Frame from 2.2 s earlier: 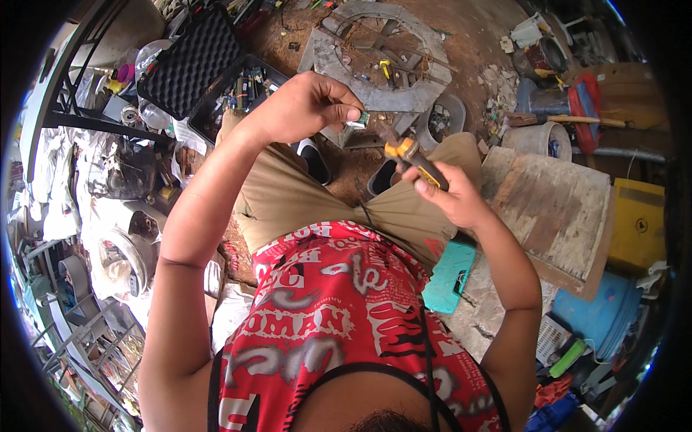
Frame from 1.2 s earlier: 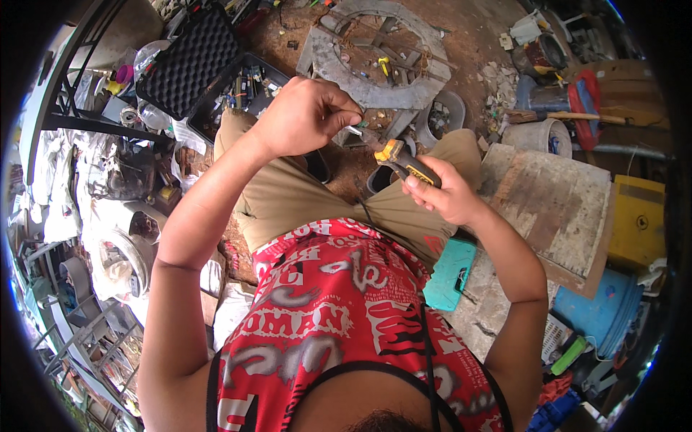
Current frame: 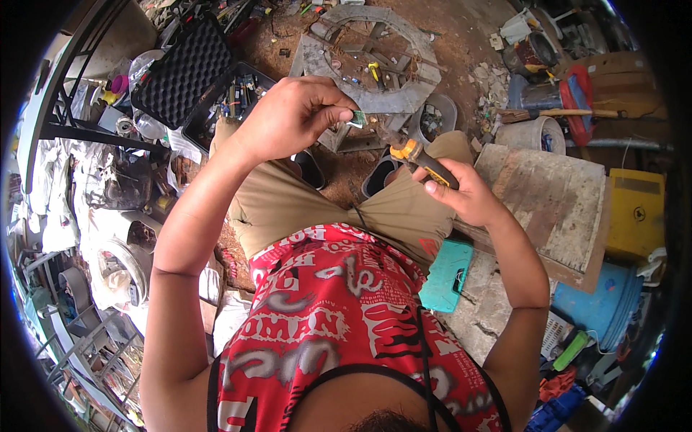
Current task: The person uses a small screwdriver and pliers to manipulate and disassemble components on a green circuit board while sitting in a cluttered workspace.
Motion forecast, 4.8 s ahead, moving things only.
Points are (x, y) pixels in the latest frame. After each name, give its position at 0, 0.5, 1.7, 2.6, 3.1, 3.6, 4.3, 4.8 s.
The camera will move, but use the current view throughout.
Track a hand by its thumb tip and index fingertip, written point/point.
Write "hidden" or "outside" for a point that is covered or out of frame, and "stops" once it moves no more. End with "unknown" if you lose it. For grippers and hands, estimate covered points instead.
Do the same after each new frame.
small green circuit board: (356, 119) (357, 130) (352, 131) (362, 132) (372, 144) (379, 157) (345, 108) (344, 103)
yellow and black pliers: (416, 158) (404, 157) (400, 158) (416, 144) (414, 147) (415, 155) (463, 138) (399, 136)
left hand: (348, 116)/(347, 109) (349, 122)/(350, 116) (357, 117)/(345, 121) (362, 121)/(354, 127) (359, 128)/(362, 139) (364, 139)/(374, 144) (333, 106)/(334, 106) (335, 106)/(336, 110)
right hand: (426, 186)/(421, 182) (419, 185)/(413, 179) (405, 181)/(417, 172) (435, 162)/(447, 155) (417, 157)/(429, 150) (406, 158)/(422, 156) (442, 157)/(447, 129) (417, 154)/(417, 144)

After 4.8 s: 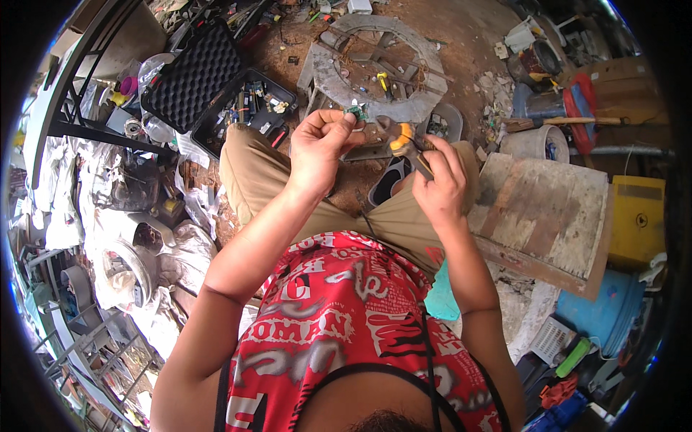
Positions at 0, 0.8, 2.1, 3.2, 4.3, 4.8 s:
small green circuit board: (356, 113) (360, 113) (345, 167) (340, 143) (331, 109) (323, 135)
yellow and black pliers: (408, 146) (399, 132) (388, 176) (383, 172) (376, 146) (431, 97)
small silver metal connector: hidden hidden hidden hidden (340, 116) (414, 64)
left hand: (347, 116)/(348, 120) (360, 126)/(354, 127) (315, 158)/(334, 155) (340, 149)/(333, 135) (324, 111)/(327, 109) (318, 137)/(317, 135)
right hand: (425, 164)/(425, 155) (417, 157)/(416, 148) (415, 200)/(410, 201) (393, 202)/(394, 202) (396, 164)/(394, 154) (438, 121)/(435, 120)

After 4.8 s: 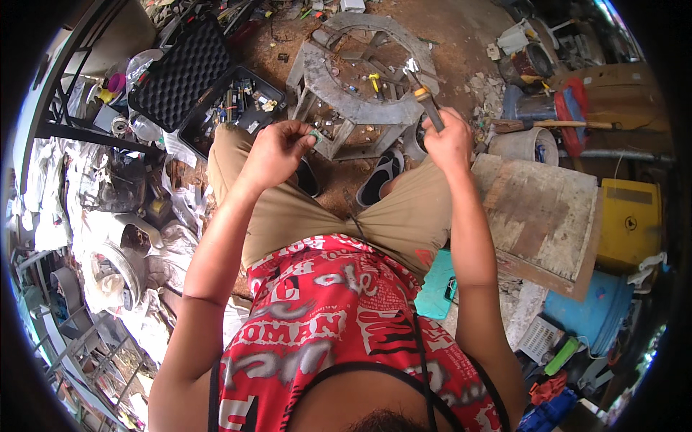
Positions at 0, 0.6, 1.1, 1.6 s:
yellow and black pliers: (426, 100) (386, 73) (361, 96) (374, 108)
right hand: (432, 124)/(430, 123) (391, 84)/(398, 78) (372, 120)/(374, 114) (383, 127)/(385, 122)

